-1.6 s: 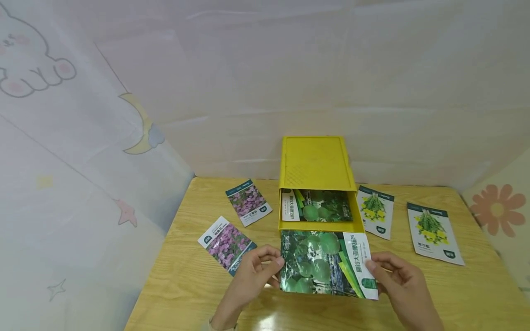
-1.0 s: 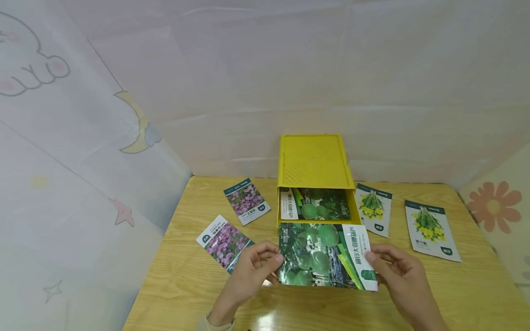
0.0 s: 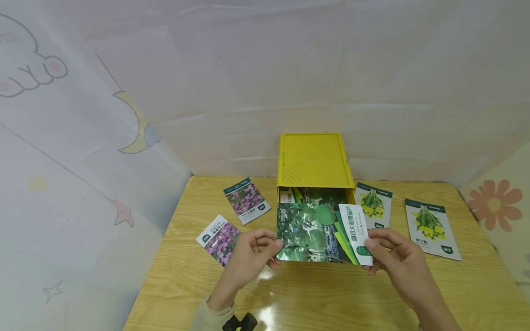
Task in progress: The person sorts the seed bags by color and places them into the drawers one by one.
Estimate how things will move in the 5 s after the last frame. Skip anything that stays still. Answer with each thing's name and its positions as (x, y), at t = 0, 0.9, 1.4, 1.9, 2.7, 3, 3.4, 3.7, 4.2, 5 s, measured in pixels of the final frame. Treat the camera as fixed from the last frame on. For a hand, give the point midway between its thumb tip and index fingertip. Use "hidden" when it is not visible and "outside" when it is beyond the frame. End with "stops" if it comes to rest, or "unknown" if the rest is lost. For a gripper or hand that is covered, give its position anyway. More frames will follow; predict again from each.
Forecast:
green gourd seed packet: (323, 234) (320, 214) (320, 211) (320, 209) (318, 202) (317, 200) stops
left hand: (287, 245) (285, 225) (286, 222) (287, 219) (287, 215) (286, 213) (287, 208) stops
right hand: (374, 240) (370, 225) (369, 221) (368, 218) (364, 208) (363, 206) (361, 202) stops

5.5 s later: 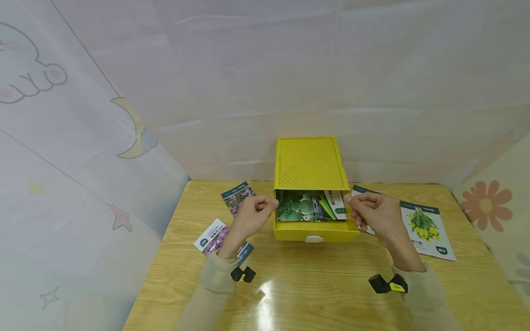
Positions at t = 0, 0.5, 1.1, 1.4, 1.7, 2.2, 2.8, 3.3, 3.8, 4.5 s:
left hand: (282, 207) (281, 204) (277, 190) (279, 180) (281, 176) (284, 178) stops
right hand: (355, 202) (358, 202) (364, 212) (360, 221) (347, 233) (327, 243) (314, 241) stops

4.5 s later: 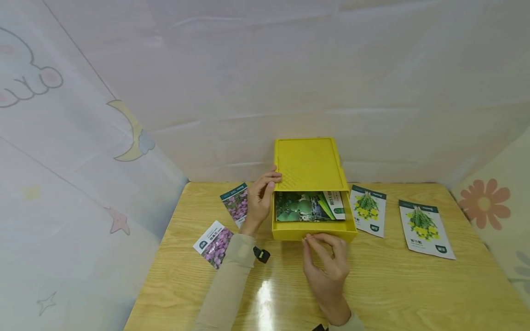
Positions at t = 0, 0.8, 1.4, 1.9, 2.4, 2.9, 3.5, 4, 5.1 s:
yellow drawer with white handle: (314, 222) (314, 224) (314, 224) (314, 223) (313, 220) (313, 218) (313, 216) (312, 213) (312, 211)
right hand: (311, 242) (311, 241) (311, 241) (311, 239) (311, 236) (310, 233) (311, 229) (310, 224) (309, 219)

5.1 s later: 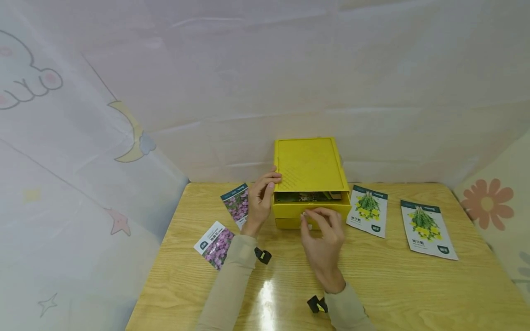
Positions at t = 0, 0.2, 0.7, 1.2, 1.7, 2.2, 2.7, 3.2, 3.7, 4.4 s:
right hand: (309, 216) (309, 215) (309, 213) (309, 211) (308, 210) (308, 207) (308, 204) (308, 202) (309, 204) (311, 212)

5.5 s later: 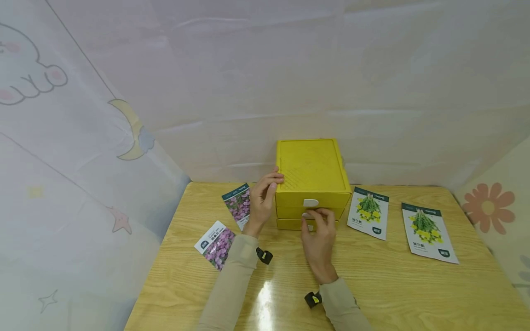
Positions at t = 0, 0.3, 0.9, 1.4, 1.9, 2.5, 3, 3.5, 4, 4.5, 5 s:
yellow drawer with white handle: (311, 213) (311, 213) (310, 214) (311, 215) (310, 216) (311, 218) (311, 220) (311, 221) (312, 223) (311, 225) (312, 228)
right hand: (310, 216) (310, 217) (310, 218) (310, 219) (310, 221) (311, 226) (311, 229) (311, 234) (311, 237) (312, 241) (312, 246)

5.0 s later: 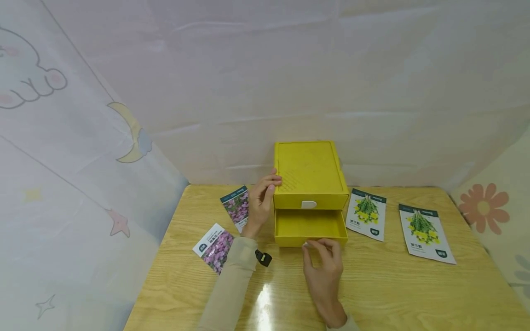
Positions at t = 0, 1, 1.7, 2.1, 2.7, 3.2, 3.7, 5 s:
purple flower seed packet: (217, 249) (217, 249) (217, 249) (217, 249) (217, 249) (217, 249) (217, 249) (228, 253)
left hand: (282, 185) (282, 185) (282, 186) (282, 185) (281, 184) (274, 208) (268, 227) (220, 234)
right hand: (311, 247) (311, 255) (311, 261) (311, 263) (312, 266) (289, 275) (278, 271) (254, 267)

